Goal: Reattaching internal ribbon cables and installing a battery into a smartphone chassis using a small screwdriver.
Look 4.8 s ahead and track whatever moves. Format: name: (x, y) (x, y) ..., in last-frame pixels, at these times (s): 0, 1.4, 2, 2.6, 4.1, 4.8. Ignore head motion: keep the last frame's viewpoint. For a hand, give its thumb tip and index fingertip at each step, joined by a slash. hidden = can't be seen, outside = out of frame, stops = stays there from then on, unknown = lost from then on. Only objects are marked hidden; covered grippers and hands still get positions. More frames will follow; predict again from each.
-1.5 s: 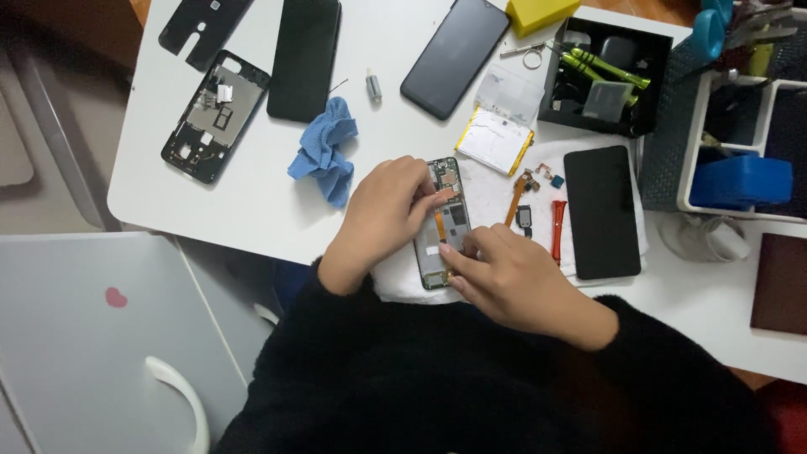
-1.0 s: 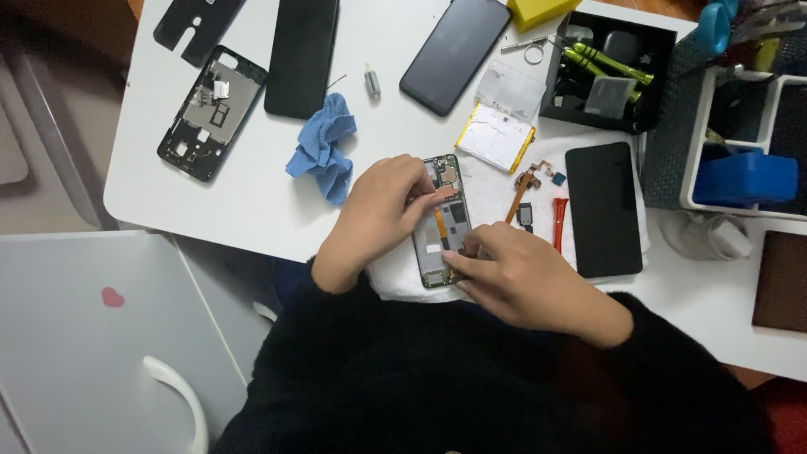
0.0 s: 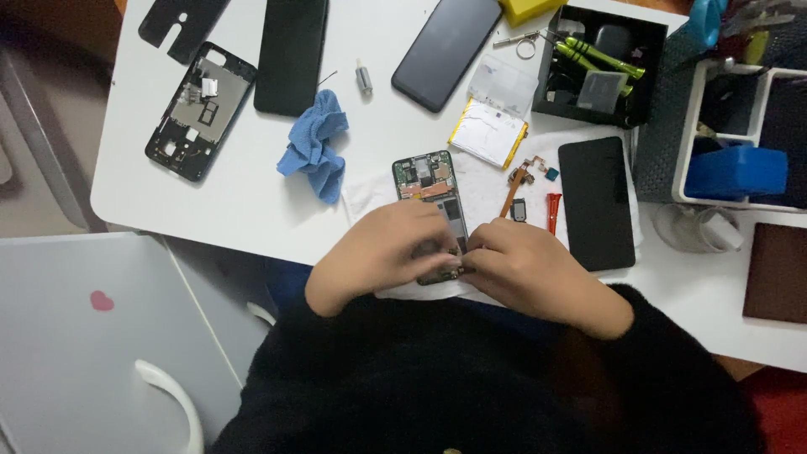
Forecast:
left hand: (454, 260)/(447, 251) (450, 251)/(443, 240) (452, 242)/(452, 231) (448, 251)/(443, 237) (429, 275)/(432, 266) (424, 268)/(424, 257)
right hand: (469, 271)/(467, 266) (439, 285)/(435, 277) (499, 257)/(496, 257) (452, 275)/(443, 268) (459, 280)/(445, 267) (455, 277)/(462, 278)

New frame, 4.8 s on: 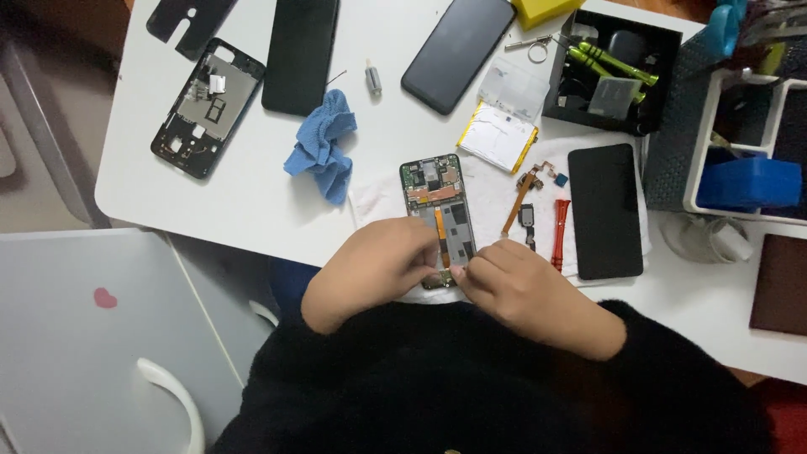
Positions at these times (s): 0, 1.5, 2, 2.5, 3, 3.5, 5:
open smartphone chassis with circuit boards: (439, 222) (442, 222) (440, 222) (441, 223) (443, 224) (447, 210) (435, 193)
left hand: (431, 272)/(430, 261) (461, 260)/(436, 219) (442, 286)/(434, 227) (437, 281)/(432, 222) (440, 287)/(446, 177) (435, 276)/(465, 168) (449, 245)/(434, 143)
right hand: (462, 282)/(468, 283) (461, 300)/(451, 287) (461, 308)/(452, 290) (460, 304)/(450, 289) (470, 286)/(461, 278) (471, 270)/(463, 263) (477, 240)/(480, 222)

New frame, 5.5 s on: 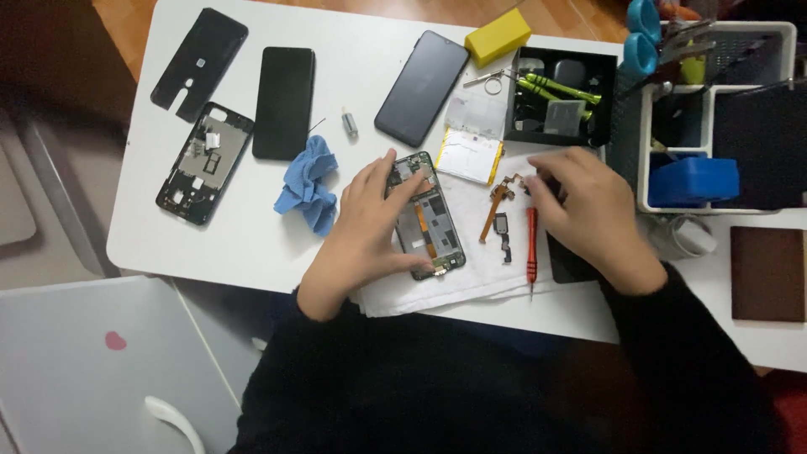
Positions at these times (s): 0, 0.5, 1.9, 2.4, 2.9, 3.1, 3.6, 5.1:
orange ribbon cable: (490, 216) (490, 218) (501, 217) (494, 221) (491, 221) (480, 223) (487, 276) (478, 280)
left hand: (432, 267)/(425, 173) (432, 279)/(412, 173) (432, 283)/(426, 184) (428, 286)/(417, 265) (426, 278)/(418, 267) (428, 282)/(418, 272) (439, 283)/(419, 270) (426, 274)/(445, 254)
right hand: (528, 180)/(530, 161) (511, 177)/(514, 177) (498, 188)/(500, 171) (501, 188)/(501, 182) (502, 189)/(503, 186) (498, 192)/(496, 185) (484, 236)/(470, 230) (479, 268)/(458, 263)

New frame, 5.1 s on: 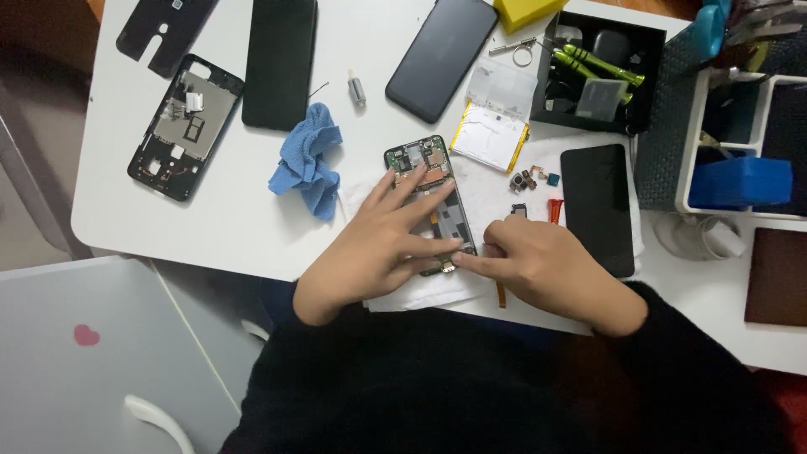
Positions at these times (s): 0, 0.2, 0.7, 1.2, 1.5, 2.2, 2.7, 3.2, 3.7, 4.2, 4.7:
orange ribbon cable: (498, 280) (498, 280) (503, 283) (509, 286) (509, 289) (503, 244) (454, 219) (447, 217) (440, 221) (444, 218) (447, 215)
left hand: (438, 268)/(461, 247) (435, 268)/(447, 225) (438, 265)/(447, 241) (441, 261)/(449, 243) (426, 263)/(451, 240) (423, 269)/(449, 250) (428, 264)/(447, 251) (430, 265)/(445, 250) (432, 262)/(445, 247) (431, 262)/(443, 250) (433, 263)/(445, 240)
right hand: (493, 260)/(470, 255) (493, 259)/(467, 258) (495, 257)/(469, 259) (500, 266)/(456, 259) (495, 263)/(459, 260) (475, 211)/(473, 208) (435, 180)/(453, 178) (443, 192)/(449, 179) (441, 204)/(431, 195) (438, 209)/(438, 198) (471, 173)/(445, 174)

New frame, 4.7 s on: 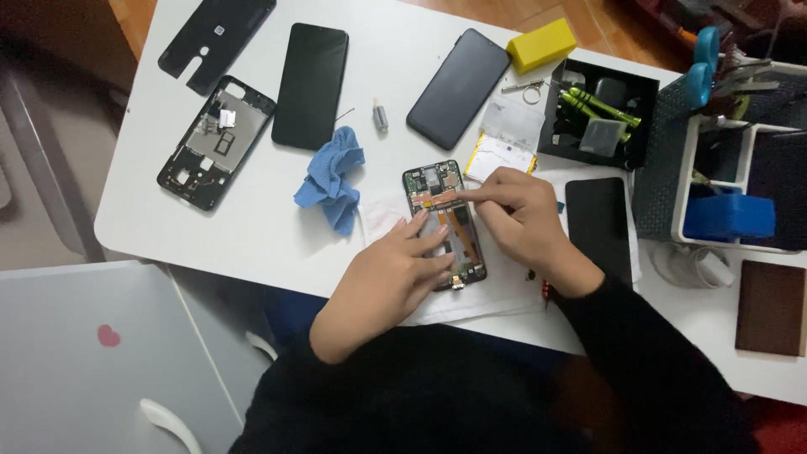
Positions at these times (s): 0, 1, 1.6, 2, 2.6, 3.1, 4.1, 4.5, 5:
right hand: (485, 195)/(461, 195) (470, 219)/(456, 205) (458, 228)/(453, 219) (466, 224)/(450, 213) (491, 272)/(472, 252) (491, 267)/(477, 263) (488, 267)/(482, 261) (481, 270)/(480, 263) (469, 290)/(477, 283)

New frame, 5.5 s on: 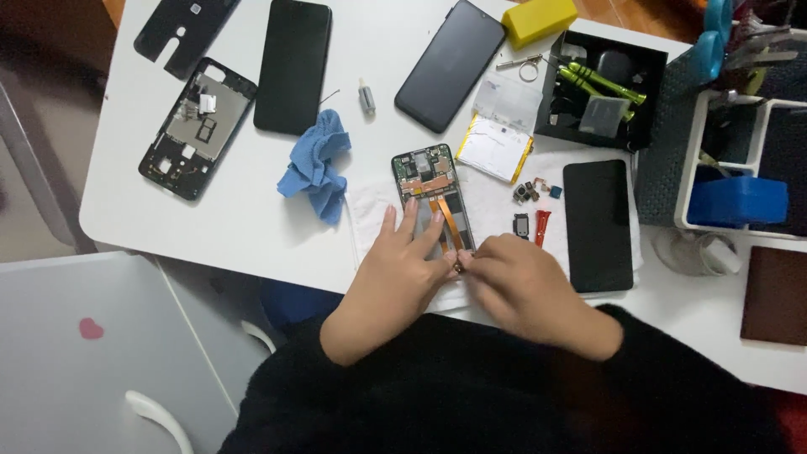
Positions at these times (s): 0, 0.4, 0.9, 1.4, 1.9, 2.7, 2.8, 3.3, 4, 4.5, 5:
left hand: (452, 272)/(455, 258) (452, 271)/(454, 256) (454, 274)/(456, 257) (455, 275)/(457, 260) (452, 276)/(456, 260) (429, 275)/(432, 263) (430, 281)/(429, 265) (433, 279)/(433, 271) stops
right hand: (471, 280)/(465, 273) (479, 269)/(467, 256) (472, 278)/(468, 266) (469, 282)/(470, 267) (469, 273)/(470, 269) (475, 266)/(463, 260) (471, 273)/(463, 263) (458, 277)/(457, 259) (453, 286)/(452, 285) (496, 254)/(490, 255) (498, 251)/(492, 258)

